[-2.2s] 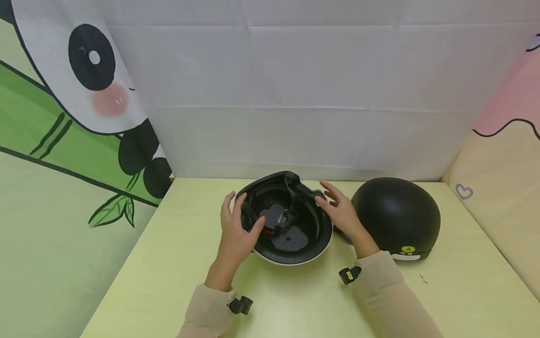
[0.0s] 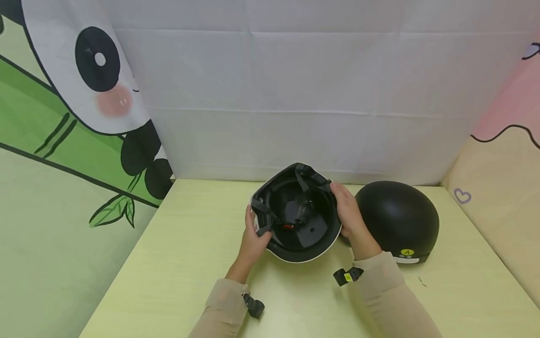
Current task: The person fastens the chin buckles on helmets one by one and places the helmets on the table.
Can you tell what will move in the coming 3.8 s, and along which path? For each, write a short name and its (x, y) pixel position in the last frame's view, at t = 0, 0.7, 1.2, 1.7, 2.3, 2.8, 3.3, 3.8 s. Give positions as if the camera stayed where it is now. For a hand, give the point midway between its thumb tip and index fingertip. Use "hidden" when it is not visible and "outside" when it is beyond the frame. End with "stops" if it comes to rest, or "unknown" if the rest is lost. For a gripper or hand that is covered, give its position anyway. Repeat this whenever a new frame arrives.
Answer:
left hand: (251, 217) (257, 218) (260, 213) (268, 207) (271, 209) stops

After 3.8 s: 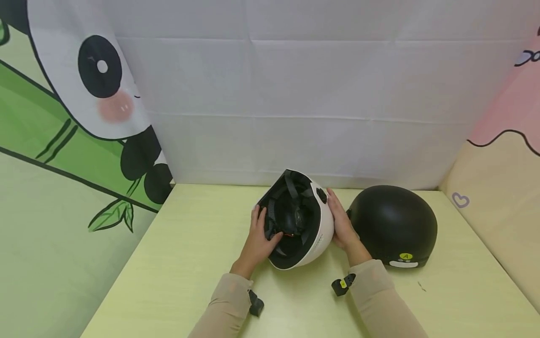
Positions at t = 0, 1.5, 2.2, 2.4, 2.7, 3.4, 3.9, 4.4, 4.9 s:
white helmet: (296, 220) (294, 223) (293, 223) (293, 223) (293, 222) (305, 216) (312, 214) (307, 216) (300, 215)
left hand: (266, 218) (288, 195) (311, 196) (311, 196) (309, 197) (304, 188) (293, 188) (276, 192) (265, 191)
right hand: (320, 191) (316, 193) (315, 193) (315, 193) (315, 194) (317, 183) (312, 178) (297, 177) (286, 175)

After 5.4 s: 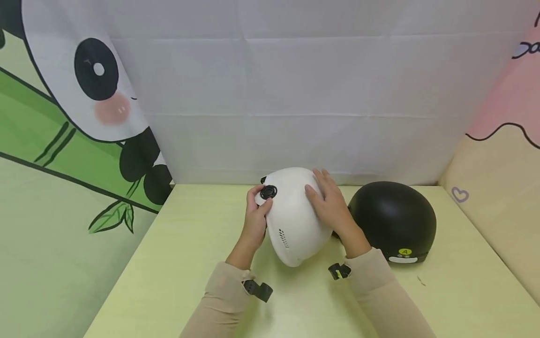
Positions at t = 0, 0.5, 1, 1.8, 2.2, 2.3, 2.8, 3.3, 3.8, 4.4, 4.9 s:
white helmet: (295, 215) (291, 214) (288, 214) (282, 219) (278, 220) (277, 221) (266, 224) (262, 228) (260, 230) (256, 229) (248, 226)
left hand: (259, 191) (250, 191) (248, 191) (273, 190) (269, 194) (267, 195) (246, 202) (236, 209) (230, 215) (225, 215) (216, 212)
right hand: (302, 177) (315, 185) (309, 190) (304, 193) (301, 195) (299, 195) (280, 195) (270, 197) (263, 199) (255, 200) (246, 198)

